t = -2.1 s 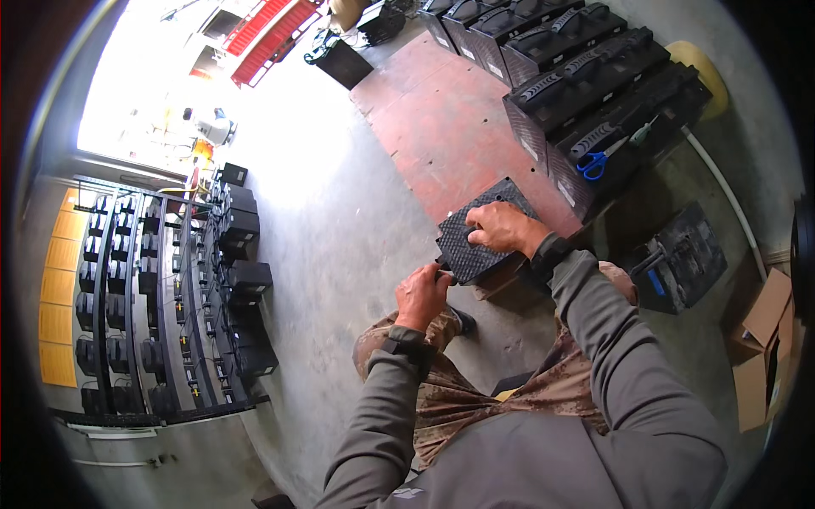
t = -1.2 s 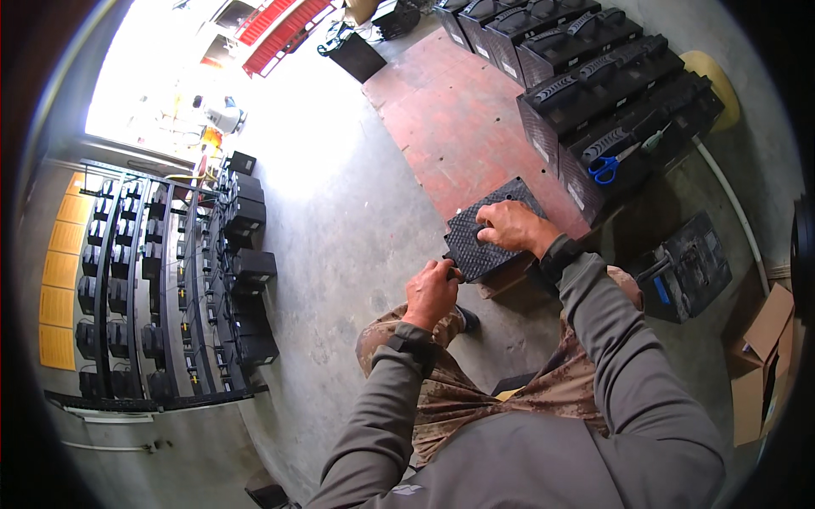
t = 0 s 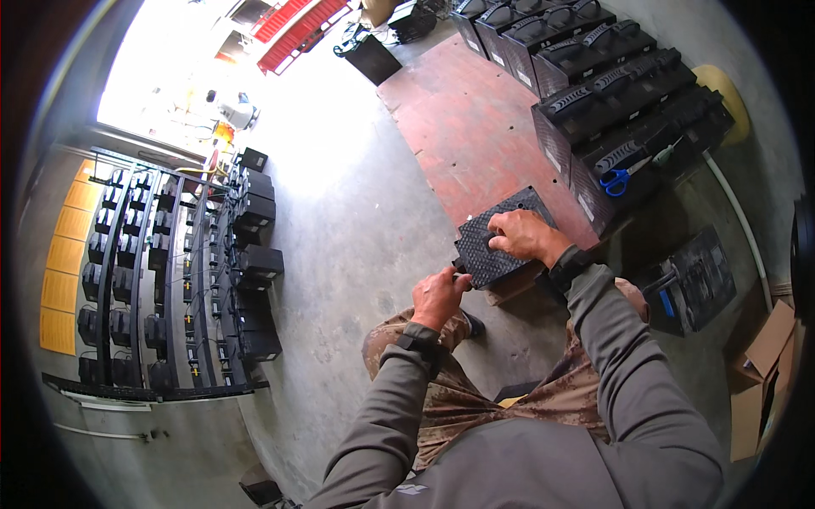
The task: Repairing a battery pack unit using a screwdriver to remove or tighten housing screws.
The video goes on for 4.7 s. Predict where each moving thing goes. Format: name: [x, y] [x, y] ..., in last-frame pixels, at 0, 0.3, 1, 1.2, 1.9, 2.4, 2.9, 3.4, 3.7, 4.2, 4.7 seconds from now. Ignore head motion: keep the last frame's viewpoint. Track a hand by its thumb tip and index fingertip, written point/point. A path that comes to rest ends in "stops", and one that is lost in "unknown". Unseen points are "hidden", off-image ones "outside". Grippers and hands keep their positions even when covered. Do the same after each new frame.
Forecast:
left hand: [466, 285]/[453, 276] [466, 282]/[462, 267] [461, 286]/[455, 271] [467, 282]/[458, 267] [469, 280]/[455, 268] [428, 251]/[424, 243] [455, 239]/[448, 229] [466, 240]/[457, 229] [459, 227]/[451, 215] [456, 223]/[449, 213] [455, 221]/[447, 212]

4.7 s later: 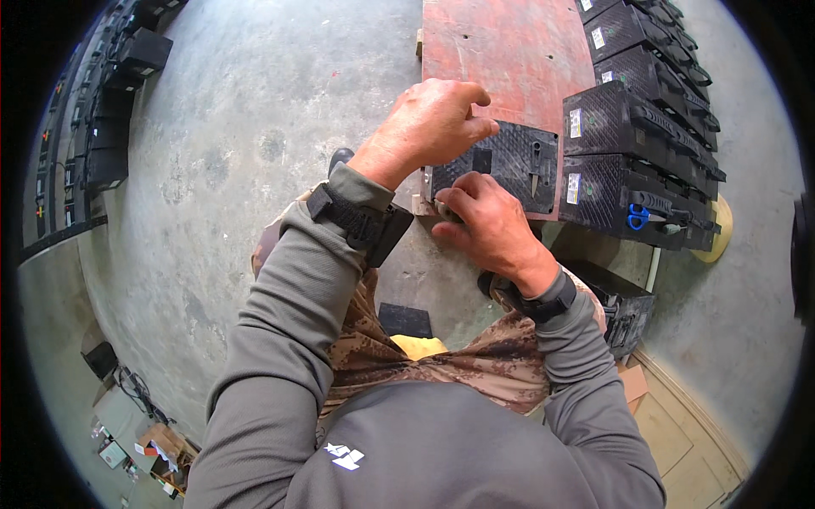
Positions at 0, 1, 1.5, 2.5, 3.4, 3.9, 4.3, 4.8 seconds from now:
left hand: [493, 123]/[479, 99] [494, 126]/[480, 101] [492, 122]/[478, 96] [487, 124]/[473, 101] [486, 134]/[473, 110] [473, 153]/[468, 136] [444, 164]/[445, 151] [435, 221]/[433, 187]
right hand: [454, 220]/[441, 199] [442, 216]/[442, 196] [442, 230]/[437, 199] [455, 215]/[450, 191] [434, 224]/[439, 194] [441, 222]/[452, 197] stops

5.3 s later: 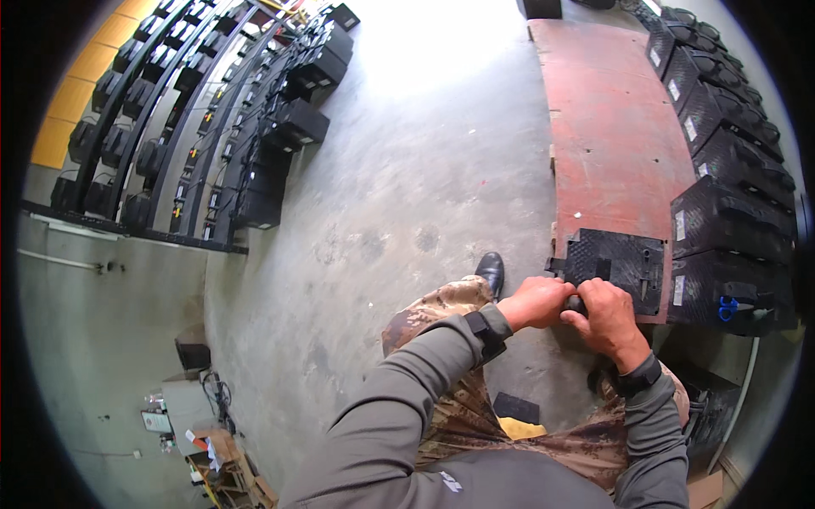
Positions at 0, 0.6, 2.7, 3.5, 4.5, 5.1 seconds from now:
left hand: [563, 313]/[570, 294] [564, 311]/[566, 296] [552, 301]/[559, 287] stops

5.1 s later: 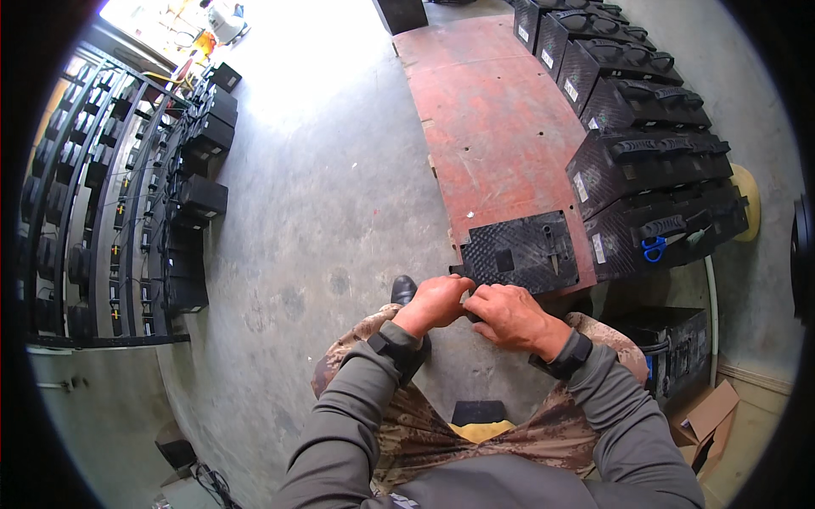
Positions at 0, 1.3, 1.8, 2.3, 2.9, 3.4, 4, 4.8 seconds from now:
black and orange screwdriver: [470, 309] [470, 306] [467, 309] [462, 307] [462, 304] [463, 302] [475, 309] [463, 293]
left hand: [465, 306]/[469, 289] [465, 307]/[470, 291] [461, 308]/[467, 288] [459, 305]/[464, 291] [462, 306]/[465, 289] [460, 304]/[464, 283] [456, 275]/[459, 258] [493, 296]/[464, 289]
right hand: [475, 329]/[472, 307] [475, 325]/[468, 301] [476, 322]/[469, 303] [464, 326]/[467, 305] [462, 325]/[463, 304] [468, 327]/[469, 306] [483, 321]/[477, 298] [500, 256]/[511, 235]

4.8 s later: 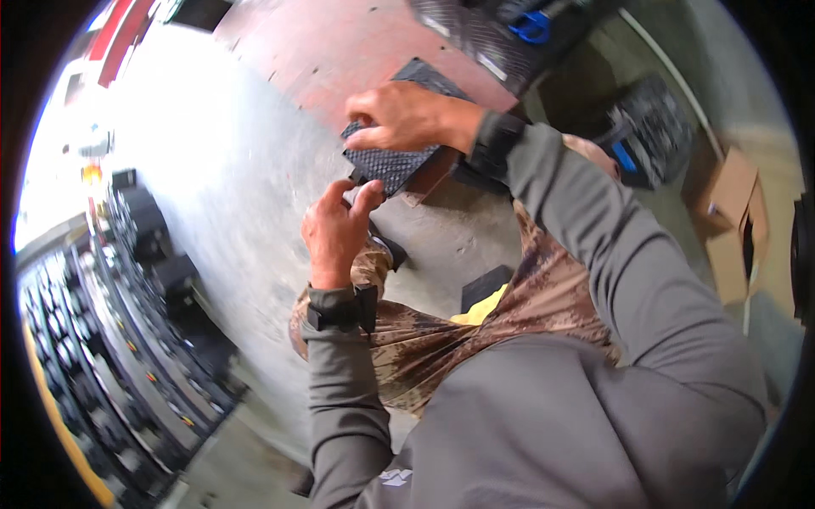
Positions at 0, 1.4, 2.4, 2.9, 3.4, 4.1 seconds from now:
left hand: [378, 182]/[358, 192] [363, 204]/[341, 189] [361, 203]/[339, 198] [357, 204]/[332, 198] [357, 200]/[335, 202] [357, 197]/[347, 197]
right hand: [352, 144]/[359, 117] [350, 95]/[352, 87] [351, 98]/[353, 88] unknown

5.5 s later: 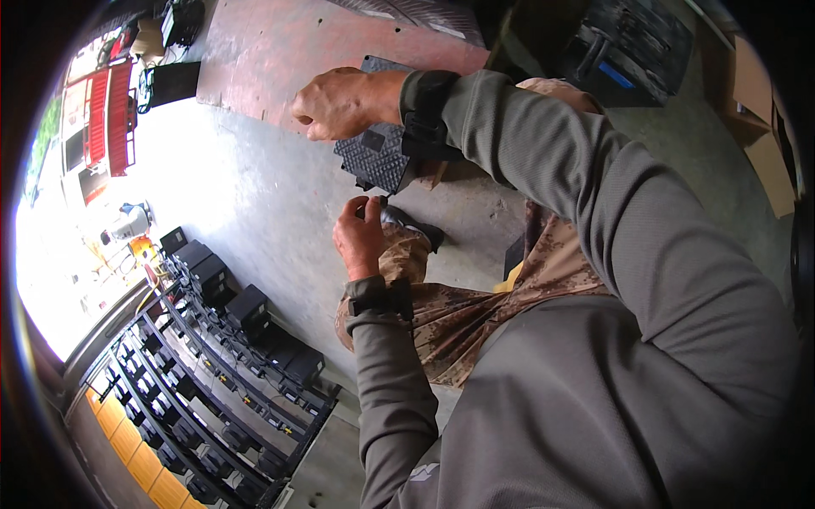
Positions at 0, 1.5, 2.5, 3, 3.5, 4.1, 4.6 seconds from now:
black and orange screwdriver: [371, 207] [375, 208] [374, 208] [374, 208] [360, 218] [344, 176] [396, 47]
left hand: [372, 200]/[365, 201] [383, 206]/[380, 198] [379, 227]/[381, 217] [385, 208]/[365, 200] [365, 211]/[352, 210] [347, 166]/[343, 169] [322, 126]/[321, 118]
right hand: [315, 131]/[316, 123] [313, 130]/[315, 122] [309, 141]/[311, 127] [306, 108]/[309, 101] [306, 98]/[310, 89] [364, 147]/[337, 131] [390, 71]/[386, 49]

